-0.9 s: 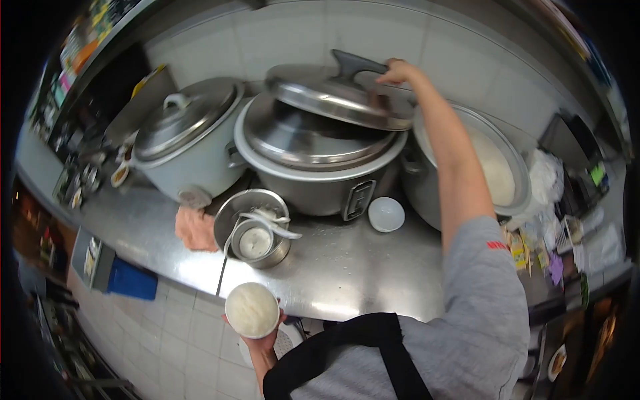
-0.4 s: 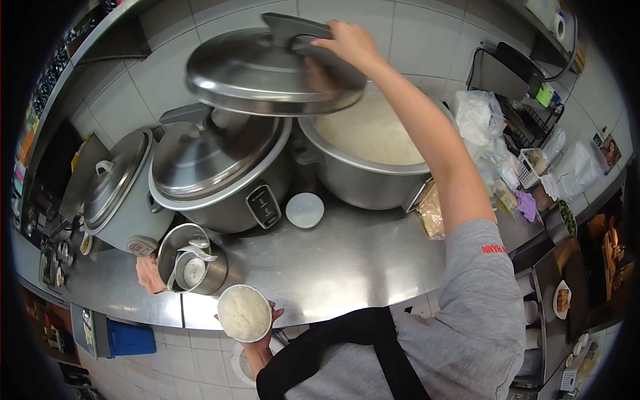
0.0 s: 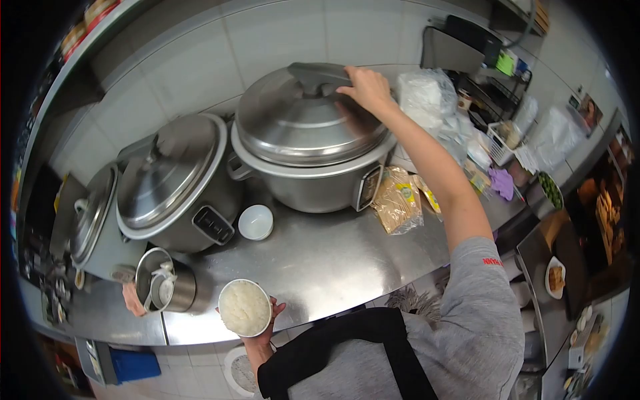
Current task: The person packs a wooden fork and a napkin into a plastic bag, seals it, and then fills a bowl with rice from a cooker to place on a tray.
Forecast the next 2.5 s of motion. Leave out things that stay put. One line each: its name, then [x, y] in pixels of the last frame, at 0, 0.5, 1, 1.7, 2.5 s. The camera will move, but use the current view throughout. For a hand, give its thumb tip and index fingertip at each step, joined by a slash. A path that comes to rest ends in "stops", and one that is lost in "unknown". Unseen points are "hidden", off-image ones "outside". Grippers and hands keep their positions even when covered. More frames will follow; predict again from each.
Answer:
steel rice cooker lid with gray handle: [310, 112] [346, 127] [346, 127] hidden hidden
white bowl of rice: [245, 308] [283, 266] [444, 288] [543, 342] [585, 289]
left hand: [224, 306]/[253, 285] [268, 256]/[302, 254] [445, 271]/[456, 291] unknown
right hand: [340, 89]/[351, 76] [362, 110]/[384, 78] [487, 297]/[499, 268] [528, 349]/[559, 331] [577, 292]/[593, 279]

